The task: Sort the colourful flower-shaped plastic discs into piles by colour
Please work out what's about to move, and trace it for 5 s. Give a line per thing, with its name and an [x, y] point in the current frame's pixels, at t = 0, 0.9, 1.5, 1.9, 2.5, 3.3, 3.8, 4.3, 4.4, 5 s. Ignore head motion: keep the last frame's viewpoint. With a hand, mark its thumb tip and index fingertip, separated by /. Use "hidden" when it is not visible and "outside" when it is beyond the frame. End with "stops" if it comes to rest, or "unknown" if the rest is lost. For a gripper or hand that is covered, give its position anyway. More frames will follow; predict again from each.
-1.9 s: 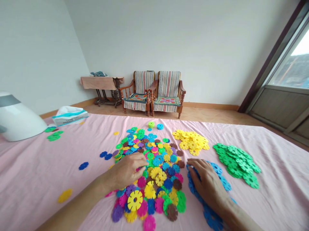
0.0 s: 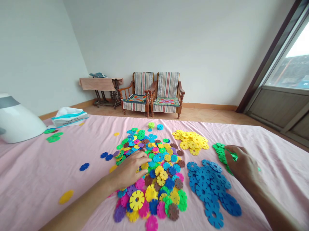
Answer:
large blue flower disc: hidden hidden hidden hidden hidden [139, 157] [150, 161] [168, 184] [176, 171] hidden
left hand: [148, 171]/[154, 163] [134, 152]/[140, 153] [131, 152]/[140, 146] [137, 156]/[148, 156] [133, 155]/[146, 151] [139, 161]/[143, 155] [153, 163]/[156, 157] [166, 187]/[172, 173] [161, 179]/[167, 169] [134, 148]/[136, 141]
right hand: [226, 151]/[224, 149] [224, 152]/[221, 150] [222, 153]/[220, 151] [221, 153]/[220, 151] [221, 153]/[219, 152] [220, 154]/[218, 152] [200, 160]/[195, 155] [174, 186]/[169, 181] [183, 175]/[177, 173] [205, 160]/[203, 163]

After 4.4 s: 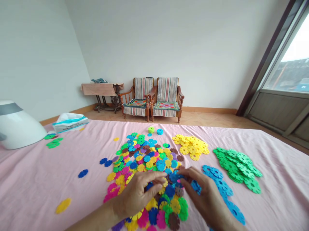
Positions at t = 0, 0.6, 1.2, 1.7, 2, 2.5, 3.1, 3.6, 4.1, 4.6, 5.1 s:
small light blue flower disc: hidden hidden [137, 153] [138, 158] [138, 158] [136, 156] [136, 159] [151, 136] [161, 129] stops
left hand: [161, 186]/[166, 175] [134, 153]/[136, 146] [137, 152]/[139, 149] [139, 163]/[142, 153] [139, 162]/[140, 156] [138, 161]/[139, 154] [138, 164]/[136, 156] [153, 141]/[152, 134] [161, 133]/[160, 128] [160, 133]/[160, 129] [161, 131]/[161, 126]
right hand: [183, 181]/[177, 179] [206, 166]/[204, 168] [203, 167]/[200, 167] [203, 166]/[200, 166] [200, 168]/[196, 167] [185, 183]/[181, 183] [182, 185]/[181, 190] [183, 184]/[181, 187] [184, 182]/[181, 184] stops

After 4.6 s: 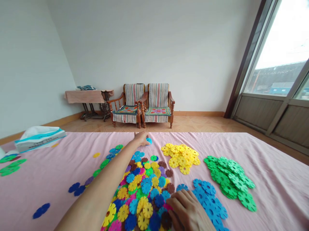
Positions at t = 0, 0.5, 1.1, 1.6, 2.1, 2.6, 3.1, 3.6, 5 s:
large yellow flower disc: outside outside outside outside [184, 161] hidden hidden hidden hidden
large yellow flower disc: [110, 214] [110, 214] [110, 214] [110, 214] [110, 214] [110, 214] [107, 212] [178, 153] hidden
left hand: [149, 144]/[149, 139] [149, 142]/[149, 136] [127, 178]/[129, 180] [122, 176]/[124, 179] [116, 171]/[117, 172] [116, 171]/[117, 173] stops
right hand: [172, 207]/[169, 210] [173, 207]/[171, 211] [157, 229]/outside outside [184, 162]/[182, 158] [139, 196]/[135, 197] [106, 223]/[108, 219] [178, 156]/[175, 153] [140, 223]/[137, 218]

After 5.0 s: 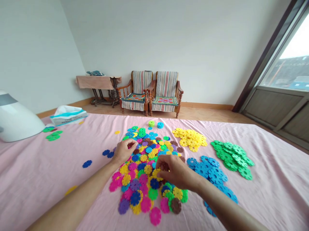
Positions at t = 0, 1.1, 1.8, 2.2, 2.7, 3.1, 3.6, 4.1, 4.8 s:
left hand: [137, 144]/[138, 146] [135, 141]/[136, 143] [136, 145]/[138, 145] [136, 146]/[138, 145] [137, 147]/[139, 148] [133, 143]/[135, 145] [130, 151]/[134, 151] [127, 167]/[129, 166] [125, 154]/[129, 155]
right hand: [161, 174]/[159, 172] [139, 196]/[132, 180] [166, 178]/[159, 171] [165, 179]/[158, 172] [159, 193]/[156, 165] [144, 188]/[145, 163] [142, 171]/[139, 160] [165, 156]/[162, 154] [157, 163]/[155, 155]

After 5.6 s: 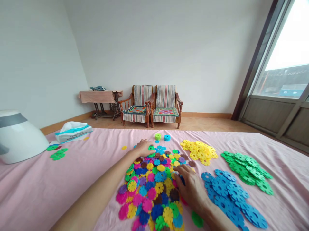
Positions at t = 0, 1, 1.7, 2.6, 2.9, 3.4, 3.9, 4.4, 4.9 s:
large green flower disc: hidden [156, 177] [163, 175] [227, 155] hidden hidden hidden hidden hidden
large yellow flower disc: hidden [142, 164] [142, 164] [142, 164] [142, 164] [142, 164] [144, 164] [196, 144] hidden
left hand: [155, 152]/[154, 149] [134, 170]/[138, 171] [135, 170]/[138, 170] [136, 170]/[138, 171] [136, 169]/[138, 171] [133, 168]/[137, 169] stops
right hand: [177, 173]/[171, 172] [156, 184]/[156, 169] [165, 174]/[163, 168] [229, 152]/[230, 151] [213, 150]/[210, 146] [148, 167]/[146, 165] [148, 163]/[145, 161] [196, 145]/[196, 141] [153, 164]/[149, 158]

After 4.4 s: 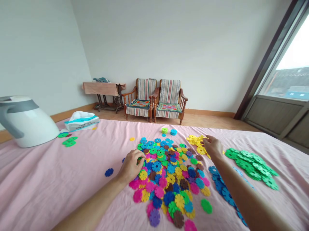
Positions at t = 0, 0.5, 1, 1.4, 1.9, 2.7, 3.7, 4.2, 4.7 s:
large green flower disc: [161, 153] [161, 153] [170, 149] [230, 148] hidden hidden hidden hidden hidden
right hand: [203, 139]/[203, 136] [162, 155]/[158, 149] [171, 148]/[172, 155] [216, 140]/[215, 139] [185, 144]/[182, 142] [152, 155]/[153, 151] [206, 139]/[203, 137] [168, 158]/[165, 156] [164, 159]/[165, 160]

